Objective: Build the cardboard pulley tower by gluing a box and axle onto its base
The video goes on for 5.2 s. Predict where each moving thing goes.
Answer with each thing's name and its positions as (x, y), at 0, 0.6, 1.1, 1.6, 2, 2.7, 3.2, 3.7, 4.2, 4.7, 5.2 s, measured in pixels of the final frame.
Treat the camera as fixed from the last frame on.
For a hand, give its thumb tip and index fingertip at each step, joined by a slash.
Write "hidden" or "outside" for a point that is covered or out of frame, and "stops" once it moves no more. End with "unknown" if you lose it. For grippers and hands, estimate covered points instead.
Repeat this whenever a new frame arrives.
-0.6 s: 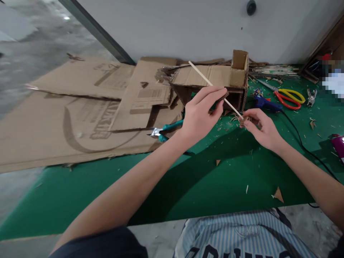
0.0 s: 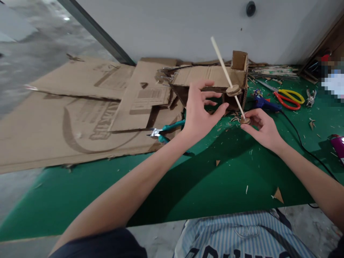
wooden stick axle with cardboard wheel: (232, 87) (222, 98) (222, 99) (233, 90) (228, 86) (241, 121) (243, 118) (242, 120) (231, 123) (210, 123) (215, 135)
round cardboard pulley wheel: (233, 90) (224, 102) (224, 104) (234, 95) (228, 90) (245, 118) (252, 113) (255, 112) (268, 109) (248, 127) (247, 128)
left hand: (225, 104)/(215, 83) (227, 107)/(228, 94) (227, 106)/(229, 100) (236, 112)/(233, 107) (235, 102)/(231, 110) (239, 128)/(232, 130) (238, 123)/(230, 129) (236, 126)/(228, 133) (228, 127)/(220, 135) (219, 132)/(207, 134) (221, 133)/(207, 137)
right hand: (240, 127)/(245, 119) (235, 133)/(245, 127) (233, 137)/(243, 130) (234, 135)/(244, 126) (244, 126)/(245, 120) (241, 125)/(241, 114) (247, 120)/(250, 112) (253, 119)/(253, 109) (261, 108)/(262, 103) (249, 123)/(250, 120) (259, 120)/(256, 122)

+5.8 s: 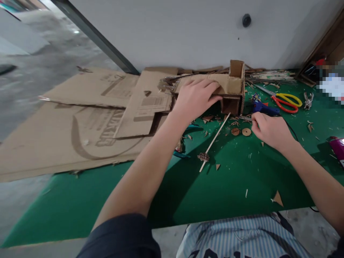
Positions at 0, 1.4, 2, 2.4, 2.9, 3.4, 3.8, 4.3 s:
cardboard pulley tower: (213, 85) (208, 90) (211, 85) (214, 87) (214, 89) (213, 96) (214, 98) (214, 99)
thin metal rod: (248, 118) (252, 113) (247, 113) (249, 113) (248, 112) (250, 89) (251, 86) (246, 84)
left hand: (221, 96)/(221, 87) (248, 130)/(244, 137) (196, 94)/(202, 86) (206, 97)/(210, 92) (200, 102)/(206, 95) (228, 79)/(235, 73) (235, 77)/(238, 77) (236, 80)/(238, 78)
right hand: (256, 122)/(254, 122) (248, 117)/(244, 120) (245, 120)/(241, 116) (244, 122)/(242, 117) (248, 119)/(241, 113) (251, 99)/(248, 94) (249, 89)/(250, 88) (248, 94)/(245, 92)

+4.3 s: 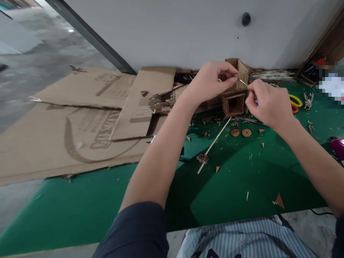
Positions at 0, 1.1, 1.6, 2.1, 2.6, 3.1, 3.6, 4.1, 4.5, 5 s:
right hand: (248, 95)/(244, 93) (251, 94)/(245, 92) (249, 92)/(243, 88) (247, 95)/(241, 93) (248, 94)/(240, 90) (248, 93)/(242, 92) (249, 88)/(242, 86) (246, 90)/(239, 92) (247, 90)/(245, 90) (249, 86)/(248, 92)

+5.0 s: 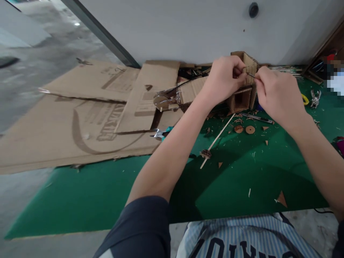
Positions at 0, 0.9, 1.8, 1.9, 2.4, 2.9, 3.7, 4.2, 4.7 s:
left hand: (242, 76)/(244, 78) (240, 77)/(243, 77) (240, 77)/(243, 77) (240, 77)/(243, 77) (240, 78)/(243, 77) (241, 77)/(243, 76) (238, 78)/(242, 76) (244, 80)/(245, 79) (239, 78)/(249, 68)
right hand: (255, 81)/(253, 87) (252, 81)/(249, 87) (250, 80)/(248, 87) (251, 78)/(248, 86) (255, 78)/(252, 86) (255, 81)/(251, 88) (253, 76)/(249, 84) (248, 76)/(243, 80) (244, 80)/(245, 77)

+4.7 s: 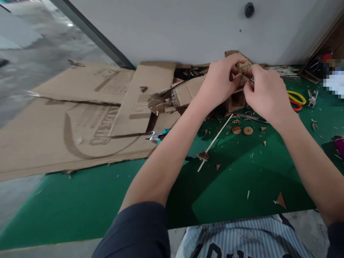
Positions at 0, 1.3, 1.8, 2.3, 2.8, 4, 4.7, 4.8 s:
thin metal rod: (248, 79) (246, 77) (248, 81) (245, 97) (242, 97) (243, 90) (244, 87) (243, 87)
left hand: (236, 78)/(246, 69) (235, 78)/(244, 70) (236, 78)/(243, 74) (234, 87)/(240, 84) (233, 86)/(242, 83) unknown
right hand: (241, 81)/(242, 77) (243, 76)/(241, 90) (252, 98)/(242, 67) (244, 112)/(235, 77) (240, 109)/(234, 79) (240, 95)/(239, 78) (274, 112)/(267, 107) (276, 111)/(269, 105)

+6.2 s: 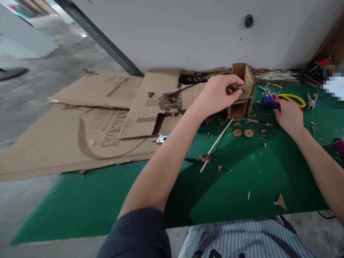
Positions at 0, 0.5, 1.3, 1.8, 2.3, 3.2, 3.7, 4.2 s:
thin metal rod: (244, 92) (240, 86) (241, 90) (243, 93) (239, 85) (238, 80) stops
left hand: (238, 93)/(244, 88) (226, 84)/(233, 72) (230, 80)/(237, 64) (234, 82)/(240, 76) (231, 81)/(239, 74) (232, 78)/(238, 74) (232, 72)/(236, 66) (234, 72)/(237, 69)
right hand: (275, 110)/(275, 104) (265, 104)/(267, 89) (239, 101)/(237, 86) (238, 101)/(237, 86) (239, 96)/(236, 85) (238, 94)/(234, 87) (239, 97)/(235, 86) (238, 98)/(236, 88)

